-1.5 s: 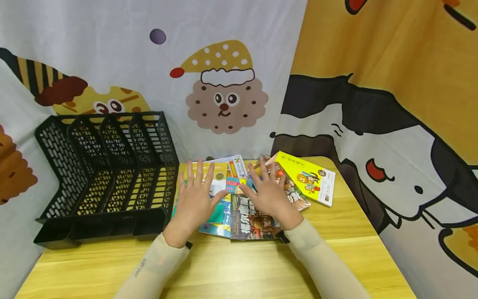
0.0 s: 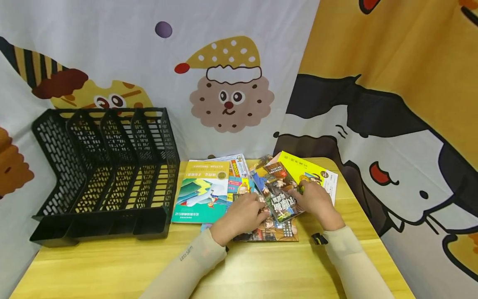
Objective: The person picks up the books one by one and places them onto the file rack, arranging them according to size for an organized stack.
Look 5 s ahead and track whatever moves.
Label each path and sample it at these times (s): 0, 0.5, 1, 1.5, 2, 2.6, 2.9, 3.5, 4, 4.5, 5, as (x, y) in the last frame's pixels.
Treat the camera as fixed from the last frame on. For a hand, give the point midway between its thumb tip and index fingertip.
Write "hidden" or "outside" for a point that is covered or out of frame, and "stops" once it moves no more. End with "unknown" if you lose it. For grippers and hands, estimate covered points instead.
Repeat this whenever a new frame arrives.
Sherlock Holmes book with green, brown and blue cover: (277, 190) (278, 190) (280, 187) (264, 166) (238, 155) (235, 171) (241, 173) (239, 167) (246, 189) (247, 175) (242, 168)
left hand: (268, 213) (269, 213) (263, 206) (247, 180) (224, 164) (220, 165) (221, 164) (214, 171) (225, 178) (218, 158) (213, 166)
right hand: (296, 189) (298, 191) (298, 185) (284, 171) (258, 158) (257, 170) (261, 169) (265, 162) (269, 177) (275, 167) (271, 169)

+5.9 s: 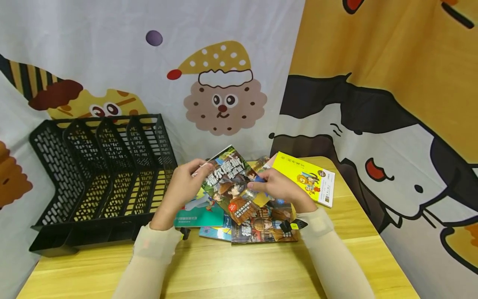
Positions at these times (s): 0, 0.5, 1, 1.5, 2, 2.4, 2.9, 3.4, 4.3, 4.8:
Sherlock Holmes book with green, brown and blue cover: (233, 184) (233, 170) (227, 172) (218, 170) (180, 167) (146, 156) (118, 154) (120, 154) (149, 159) (157, 164)
left hand: (213, 167) (213, 160) (213, 161) (196, 173) (164, 171) (129, 161) (100, 162) (106, 164) (144, 167) (157, 173)
right hand: (258, 188) (257, 180) (249, 186) (239, 191) (217, 188) (189, 192) (165, 195) (162, 198) stops

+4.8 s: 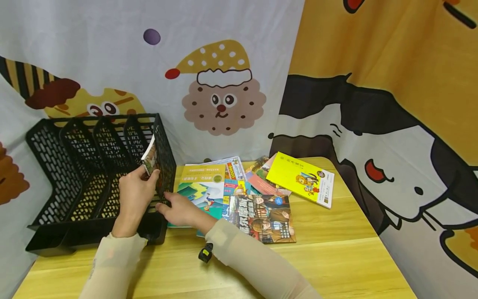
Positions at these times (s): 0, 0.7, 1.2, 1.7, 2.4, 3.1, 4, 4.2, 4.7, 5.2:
Sherlock Holmes book with dark brown detective cover: (261, 218) (261, 218) (261, 218) (261, 218) (261, 218) (261, 218) (263, 219) (263, 216) (259, 198) (238, 178)
left hand: (155, 173) (162, 174) (147, 158) (163, 162) (199, 174) (227, 216) (233, 222) (232, 220) (233, 197) (211, 170)
right hand: (160, 198) (160, 198) (163, 210) (181, 216) (238, 193) (289, 201) (287, 207) (287, 203) (287, 185) (269, 166)

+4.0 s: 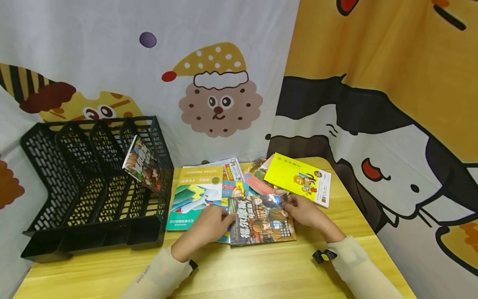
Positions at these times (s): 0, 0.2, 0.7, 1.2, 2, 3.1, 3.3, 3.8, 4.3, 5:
Sherlock Holmes book with dark brown detective cover: (261, 219) (262, 217) (258, 199) (236, 179) (227, 185) (223, 176) (224, 168) (220, 174) (217, 174) (180, 175)
left hand: (231, 223) (231, 222) (231, 198) (209, 172) (197, 167) (197, 157) (198, 159) (201, 172) (199, 172) (162, 171)
right hand: (286, 208) (286, 204) (285, 185) (266, 166) (252, 172) (245, 179) (244, 171) (241, 186) (237, 182) (216, 196)

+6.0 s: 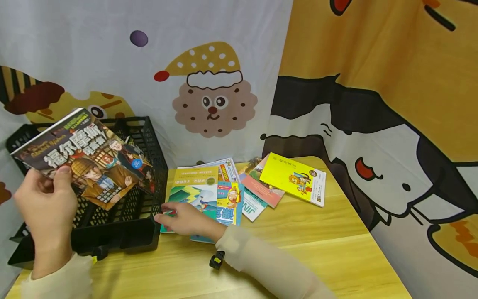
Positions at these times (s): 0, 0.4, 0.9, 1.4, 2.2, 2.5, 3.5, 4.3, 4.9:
Sherlock Holmes book with dark brown detective cover: (88, 158) (89, 154) (103, 154) (115, 153) (133, 159) (138, 163) stops
left hand: (61, 163) (68, 163) (88, 161) (104, 160) (127, 166) (138, 169) (143, 183) (153, 179) (186, 177)
right hand: (158, 211) (151, 208) (150, 207) (150, 208) (150, 208) (150, 208) (150, 208) (170, 202) (212, 194)

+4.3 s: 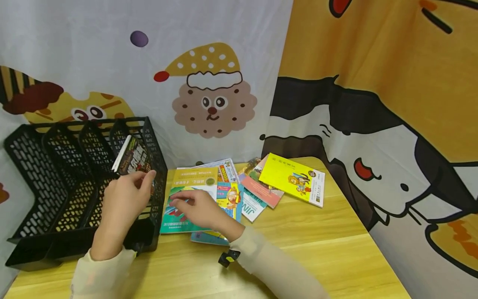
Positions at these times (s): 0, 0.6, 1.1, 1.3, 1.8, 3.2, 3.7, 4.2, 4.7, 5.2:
teal and mustard-yellow book: (191, 198) (191, 198) (191, 198) (191, 198) (192, 199) (204, 185) (209, 166) (208, 166) (215, 182) (222, 167)
left hand: (153, 179) (186, 177) (182, 189) (182, 190) (182, 190) (180, 190) (191, 175) (187, 168) (193, 174) (193, 173)
right hand: (170, 202) (212, 194) (218, 207) (217, 207) (216, 208) (221, 179) (230, 165) (230, 167) (232, 170) (240, 159)

